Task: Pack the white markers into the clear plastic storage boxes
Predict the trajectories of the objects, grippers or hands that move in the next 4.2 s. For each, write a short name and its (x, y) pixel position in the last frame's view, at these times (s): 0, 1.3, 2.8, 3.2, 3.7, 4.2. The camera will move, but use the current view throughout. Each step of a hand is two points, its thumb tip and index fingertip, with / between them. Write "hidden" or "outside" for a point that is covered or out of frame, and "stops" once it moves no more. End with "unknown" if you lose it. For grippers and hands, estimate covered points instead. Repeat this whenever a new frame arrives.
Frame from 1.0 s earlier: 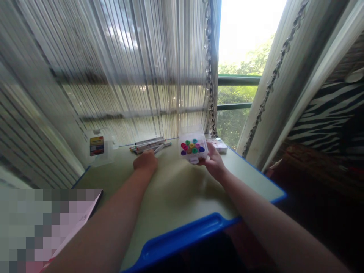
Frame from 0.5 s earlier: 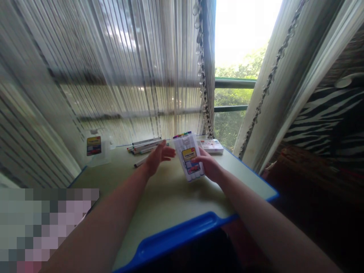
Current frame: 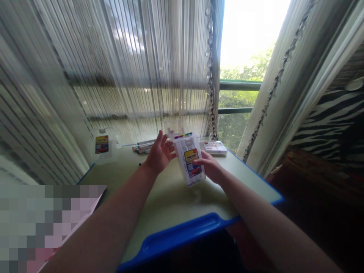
clear storage box full of colored-cap markers: (189, 159) (184, 155) (191, 155) (197, 157) stops
left hand: (163, 130)/(176, 131) (169, 133)/(186, 138) (184, 137)/(189, 135) (194, 136)/(199, 137) stops
right hand: (194, 162)/(189, 153) (192, 170)/(186, 151) (193, 164)/(188, 150) (191, 157)/(196, 144) (199, 151)/(198, 144) (202, 144)/(201, 134)

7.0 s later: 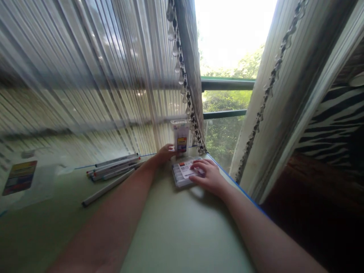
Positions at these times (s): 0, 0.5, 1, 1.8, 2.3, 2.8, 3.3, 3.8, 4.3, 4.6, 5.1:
flat clear case of white markers: (187, 172) (187, 173) (185, 173) (181, 175) (182, 189) stops
white marker with purple end: (109, 188) (109, 188) (109, 188) (109, 188) (109, 188) (109, 188) (117, 188) (137, 182) (137, 191) (143, 181) (155, 208)
right hand: (189, 179)/(190, 170) (190, 177)/(190, 169) (191, 177)/(190, 169) (190, 179)/(189, 170) (189, 176)/(188, 173) (190, 176)/(188, 175) (197, 173)/(196, 171) (204, 169)/(203, 166) (199, 175)/(199, 172) (177, 187)/(178, 182) (153, 176)/(157, 179)

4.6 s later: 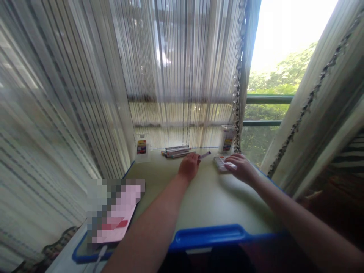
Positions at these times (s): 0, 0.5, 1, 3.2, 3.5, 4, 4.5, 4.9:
clear storage box with hinged lid and label: (142, 148) (142, 148) (142, 148) (200, 146) (196, 146) (193, 146) (198, 149) (199, 149)
white marker with purple end: (201, 158) (214, 171) (216, 180) hidden (223, 154) (219, 147) (210, 157) (209, 158)
left hand: (199, 161)/(200, 158) (194, 156)/(189, 149) (155, 155)/(134, 152) (210, 158)/(192, 142) (202, 157)/(188, 142) (197, 156)/(187, 142) (203, 159)/(193, 144) (203, 159)/(194, 144)
right hand: (226, 163)/(225, 162) (215, 152)/(213, 156) (205, 163)/(203, 168) unknown

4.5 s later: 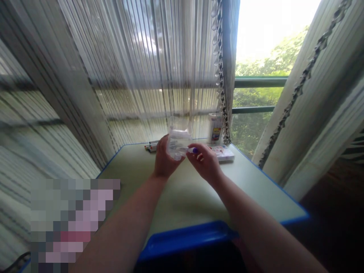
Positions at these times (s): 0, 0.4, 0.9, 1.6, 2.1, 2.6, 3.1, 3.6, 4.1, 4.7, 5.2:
right hand: (188, 154)/(188, 149) (188, 156)/(184, 150) (188, 157)/(182, 152) (188, 154)/(186, 151) (188, 154)/(185, 149) (187, 156)/(187, 150) (188, 157)/(187, 150) (188, 157)/(187, 152) (189, 156)/(186, 151) (184, 161)/(193, 136) (185, 159)/(196, 134)

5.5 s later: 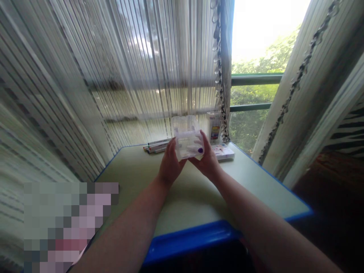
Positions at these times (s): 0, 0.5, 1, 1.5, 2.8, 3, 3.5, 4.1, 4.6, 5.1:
white marker with teal end: hidden hidden (165, 150) (168, 138) (178, 144) (181, 144) (183, 145) stops
left hand: (189, 155)/(177, 138) (164, 153)/(165, 146) (168, 154)/(165, 151) (165, 144)/(163, 143) (169, 144)/(171, 142) (177, 144)/(176, 142) (186, 141)/(177, 146) (187, 143)/(182, 144) (189, 147)/(186, 145) (186, 147)/(186, 143)
right hand: (187, 156)/(201, 130) (189, 153)/(200, 131) (189, 155)/(199, 133) (191, 152)/(201, 132) (195, 151)/(205, 132) stops

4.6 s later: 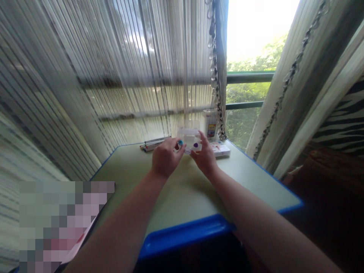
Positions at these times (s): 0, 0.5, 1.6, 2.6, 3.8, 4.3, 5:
white marker with gray end: hidden hidden hidden (164, 149) (161, 125) (177, 128) (186, 140)
left hand: (184, 145)/(181, 143) (181, 146)/(181, 141) (167, 153)/(155, 147) (168, 155)/(161, 148) (167, 129)/(160, 126) (181, 136)/(176, 131) (190, 143)/(187, 140)

